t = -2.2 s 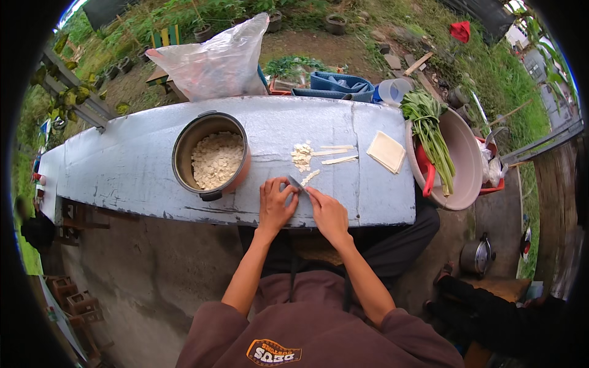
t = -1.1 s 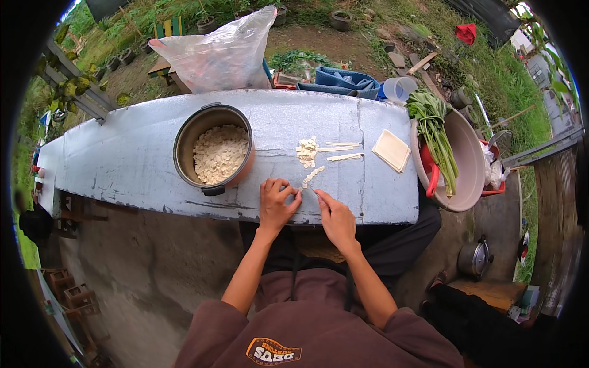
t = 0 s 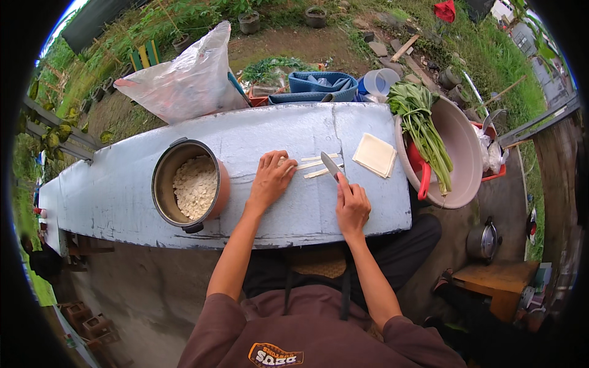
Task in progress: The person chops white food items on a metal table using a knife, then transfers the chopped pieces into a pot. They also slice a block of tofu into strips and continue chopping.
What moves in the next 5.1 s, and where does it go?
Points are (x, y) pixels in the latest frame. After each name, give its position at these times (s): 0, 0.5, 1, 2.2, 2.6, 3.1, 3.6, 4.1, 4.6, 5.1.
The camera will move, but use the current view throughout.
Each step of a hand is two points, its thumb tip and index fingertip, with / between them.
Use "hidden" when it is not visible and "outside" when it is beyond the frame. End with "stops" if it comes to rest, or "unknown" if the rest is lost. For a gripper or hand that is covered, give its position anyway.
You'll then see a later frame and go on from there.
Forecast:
black-handled kitchen knife: (337, 173) (333, 173) (307, 194) (301, 197) (295, 197) (292, 201) (288, 200) (285, 201) (285, 208) (327, 185)
thin white tofu strip: (310, 165) (307, 174) (292, 188) stops
left hand: (295, 173)/(295, 164) (291, 185)/(289, 183) (284, 200)/(291, 187) (282, 204)/(288, 195) (280, 207)/(285, 197) (278, 210)/(281, 200) (278, 209)/(279, 203) (278, 209)/(276, 205) (277, 209)/(267, 199) (282, 204)/(275, 190)
right hand: (339, 186)/(340, 174) (335, 186)/(335, 172) (317, 206)/(311, 195) (313, 207)/(306, 198) (308, 208)/(302, 198) (303, 211)/(297, 201) (299, 209)/(294, 200) (295, 209)/(291, 200) (294, 216)/(291, 208) (329, 193)/(326, 183)

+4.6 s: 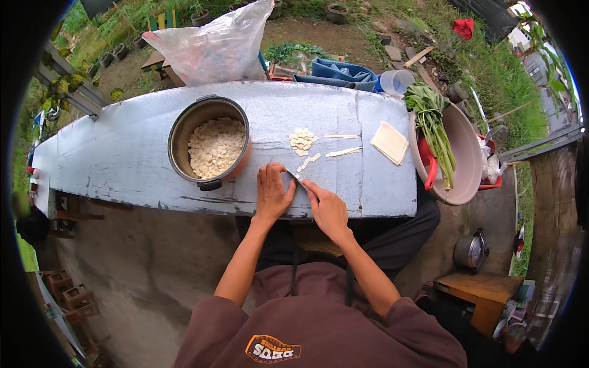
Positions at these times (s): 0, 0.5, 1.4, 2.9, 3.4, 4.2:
black-handled kitchen knife: (300, 181) (344, 165) (357, 154) (327, 167) (325, 168) (315, 170)
thin white tofu strip: (341, 136) (341, 136) (341, 136) (314, 156) stops
left hand: (292, 182)/(285, 170) (297, 177)/(293, 163) (319, 143)/(320, 135) (305, 171)/(310, 159) (304, 172)/(309, 162) (298, 176)/(305, 167)
right hand: (309, 190)/(306, 182) (346, 172)/(343, 163) (355, 168)/(360, 156) (334, 176)/(330, 168) (331, 175)/(327, 168) (324, 178)/(320, 171)

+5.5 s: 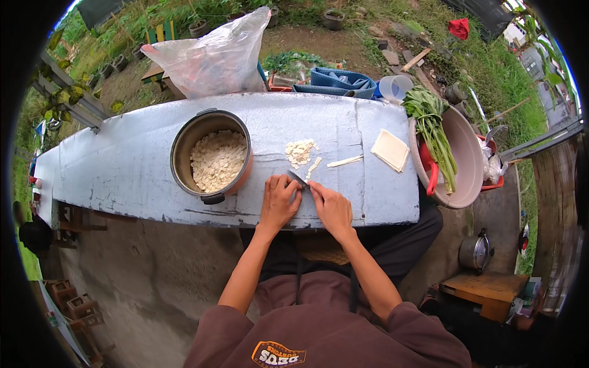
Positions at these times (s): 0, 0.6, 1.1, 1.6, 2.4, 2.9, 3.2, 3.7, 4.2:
black-handled kitchen knife: (305, 184) (303, 189) (325, 177) (357, 166) (357, 163) (336, 180) (325, 181) (322, 182) (315, 185)
thin white tofu strip: (344, 162) (344, 162) (344, 162) (344, 162) (348, 163) (308, 180) stops
left hand: (298, 192)/(297, 188) (297, 191)/(290, 185) (302, 192)/(294, 173) (314, 153)/(310, 141) (330, 165)/(329, 162) (290, 187)/(290, 182) (295, 188)/(301, 181) (295, 192)/(301, 183) (293, 193)/(299, 186)
right hand: (312, 190)/(309, 183) (309, 195)/(307, 189) (332, 186)/(330, 179) (360, 178)/(363, 169) (358, 173)/(362, 165) (341, 187)/(340, 181) (332, 193)/(330, 185) (328, 191)/(326, 183) (322, 194)/(319, 186)

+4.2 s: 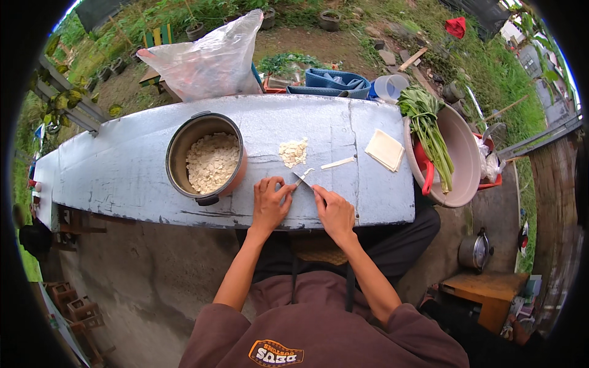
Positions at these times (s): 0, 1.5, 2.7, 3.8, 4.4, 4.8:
black-handled kitchen knife: (309, 186) (294, 191) (340, 168) (346, 168) (337, 179) (330, 185)
thin white tofu strip: (338, 163) (338, 163) (338, 163) (333, 166) (324, 172) (311, 181)
left hand: (288, 194)/(293, 187) (287, 197)/(276, 182) (307, 190)/(290, 159) (320, 175)/(318, 174) (312, 180)/(310, 178) (301, 184)/(306, 176)
right hand: (316, 195)/(314, 188) (299, 200)/(298, 193) (343, 179)/(344, 170) (348, 179)/(351, 170) (342, 188)/(342, 183) (335, 191)/(333, 186)

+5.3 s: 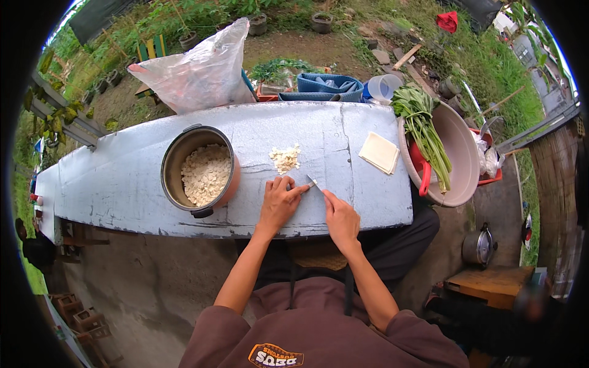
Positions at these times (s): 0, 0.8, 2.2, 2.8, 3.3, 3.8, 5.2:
black-handled kitchen knife: (321, 190) (310, 186) (297, 194) (292, 195) (290, 198) (286, 194) (352, 170)
left hand: (297, 195)/(306, 187) (296, 197)/(304, 189) (289, 203)/(292, 197) (287, 204)/(286, 198) (285, 202)/(276, 192) (285, 202)/(276, 191) (306, 160)/(298, 148)
right hand: (326, 199)/(325, 193) (318, 194)/(316, 188) (306, 203)/(304, 195) (300, 202)/(297, 193) (299, 205)/(298, 197) (294, 201)/(293, 194) (350, 183)/(353, 171)

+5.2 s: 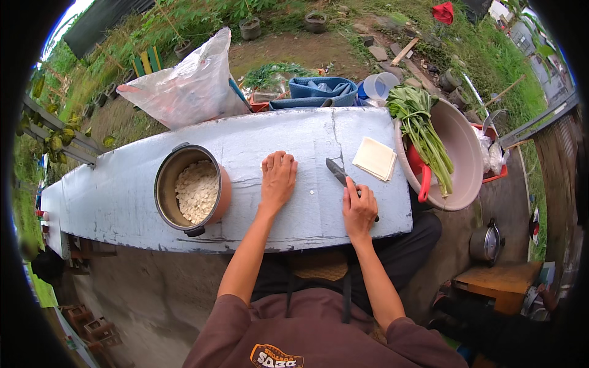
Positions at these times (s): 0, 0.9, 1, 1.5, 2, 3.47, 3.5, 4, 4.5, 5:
pile of chopped tofu pieces: (277, 171) (277, 171) (277, 171) (280, 188) hidden (262, 195) (262, 195) (283, 196) (278, 196) (228, 203)
left hand: (299, 170)/(291, 158) (274, 194)/(272, 183) (254, 202)/(253, 192) (200, 192)/(190, 181) (195, 194)/(185, 180) (197, 194)/(190, 185) (197, 194)/(189, 186) (226, 205)/(220, 198) (219, 215)/(216, 213) (191, 200)/(182, 191)
right hand: (346, 191)/(348, 179) (301, 193)/(305, 169) (284, 185)/(284, 161) (291, 178)/(285, 175) (219, 175)/(213, 161) (216, 190)/(209, 186) (217, 189)/(210, 186) (295, 208)/(284, 190) (293, 195)/(289, 192) (227, 192)/(218, 185)

